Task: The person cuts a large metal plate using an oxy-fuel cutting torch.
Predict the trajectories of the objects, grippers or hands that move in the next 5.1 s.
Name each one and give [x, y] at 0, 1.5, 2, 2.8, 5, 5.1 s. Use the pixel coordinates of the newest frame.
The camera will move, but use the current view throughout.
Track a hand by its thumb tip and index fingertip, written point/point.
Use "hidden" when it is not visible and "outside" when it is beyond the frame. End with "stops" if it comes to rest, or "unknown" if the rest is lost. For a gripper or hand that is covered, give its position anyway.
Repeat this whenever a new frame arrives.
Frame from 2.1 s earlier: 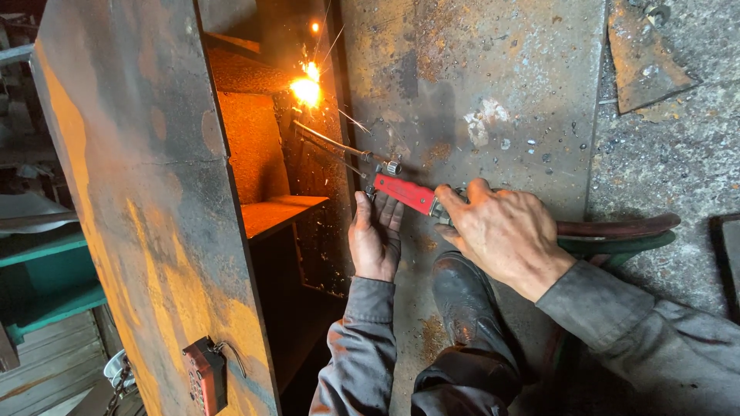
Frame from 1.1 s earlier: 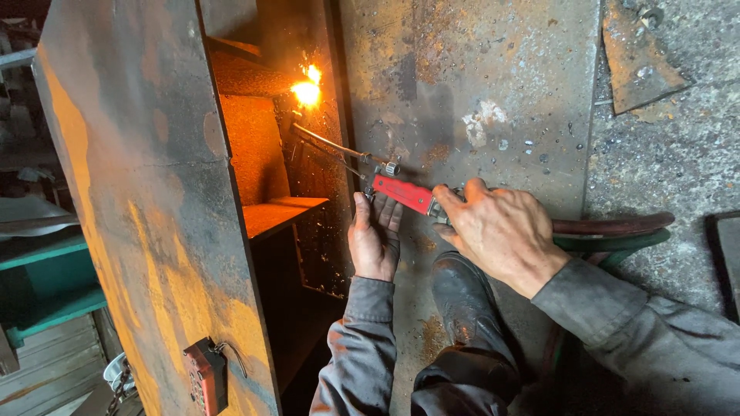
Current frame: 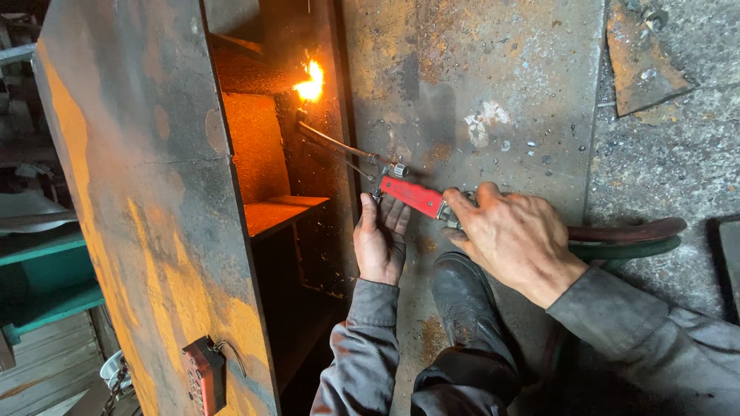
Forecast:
oxy-fuel cutting torch with red handle: [395, 190] [400, 198] [403, 200] [410, 210] [650, 257] [647, 296]
left hand: [361, 198]/[384, 189] [367, 207]/[391, 196] [370, 210]/[394, 199] [380, 227]/[392, 226] outside outside
right hand: [456, 241]/[450, 189] [462, 257]/[453, 200] [466, 261]/[456, 204] [486, 263]/[488, 210] [727, 162]/[675, 161] outside/[692, 215]

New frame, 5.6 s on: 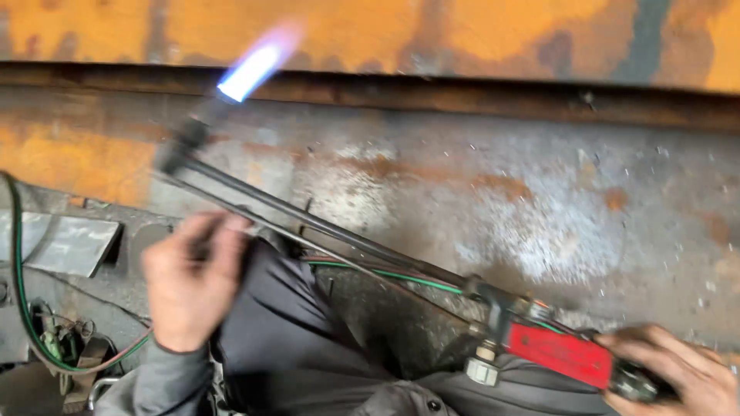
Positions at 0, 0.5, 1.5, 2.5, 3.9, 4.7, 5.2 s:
oxy-fuel cutting torch with red handle: [509, 335] [283, 273] [164, 245] [38, 190] [85, 196] [71, 174] [69, 205]
metal chipping hammer: hidden hidden [386, 248] [222, 141] hidden [145, 103] [124, 114]
left hand: [244, 222]/[241, 211] [102, 222]/[188, 193] [222, 234]/[238, 248] [28, 175]/[36, 186] [63, 178]/[75, 186] [80, 151]/[78, 162] [75, 178]/[74, 189]
right hand: [603, 384]/[610, 340] [411, 290]/[406, 258] [411, 256]/[408, 240] [232, 150]/[257, 148] unknown

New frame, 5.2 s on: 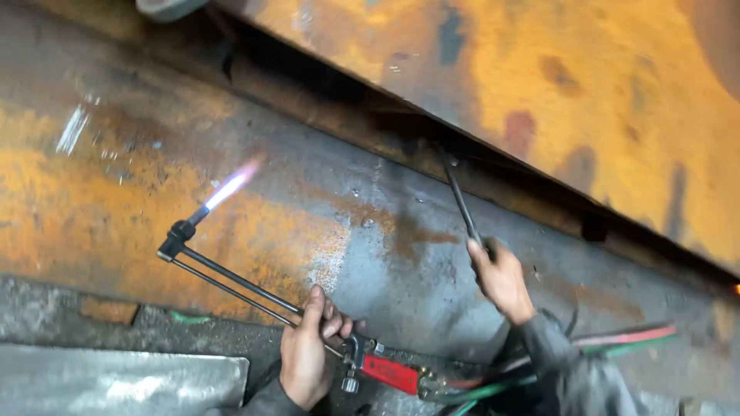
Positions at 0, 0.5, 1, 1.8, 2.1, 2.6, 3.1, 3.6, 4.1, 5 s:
oxy-fuel cutting torch with red handle: [347, 352] [347, 345] [344, 346] [341, 359] [360, 360] [405, 350] [410, 259] [415, 241] [414, 231] [409, 222]
metal chipping hammer: [462, 208] [466, 188] [472, 176] [409, 260] [420, 294] [420, 294] [420, 294] hidden hidden hidden
left hand: [317, 288]/[327, 312] [315, 287]/[327, 311] [312, 291]/[324, 316] [307, 294]/[318, 322] [332, 286]/[339, 315] [415, 261]/[411, 285] [386, 243]/[400, 239] [404, 231]/[409, 225] [404, 219]/[407, 221] [401, 203]/[403, 214]
right hand: [469, 240]/[474, 253] [466, 207]/[474, 221] [470, 204]/[475, 215] [426, 302]/[437, 293] [414, 411]/[415, 360] outside/[422, 384] [390, 344]/[412, 310] [386, 317]/[411, 293] [380, 305]/[405, 282] [375, 297]/[403, 274]

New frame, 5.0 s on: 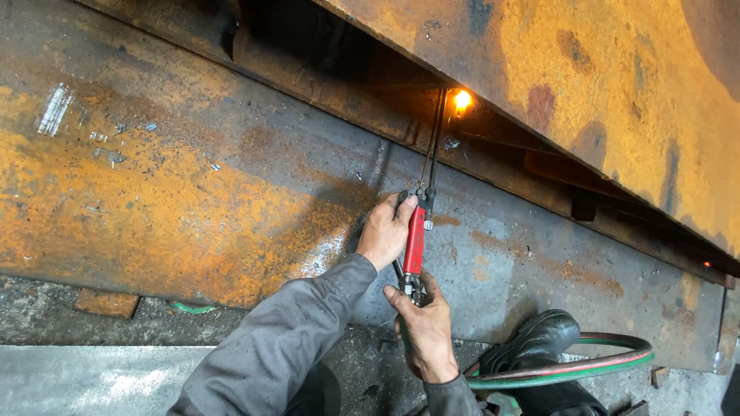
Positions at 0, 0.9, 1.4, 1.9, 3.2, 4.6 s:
left hand: [412, 197]/[412, 208] [411, 192]/[403, 181] [409, 189]/[408, 181] [404, 182]/[402, 177] stops
right hand: [387, 291]/[411, 269] [389, 286]/[408, 266] [389, 283]/[405, 265] [383, 277]/[389, 264] stops

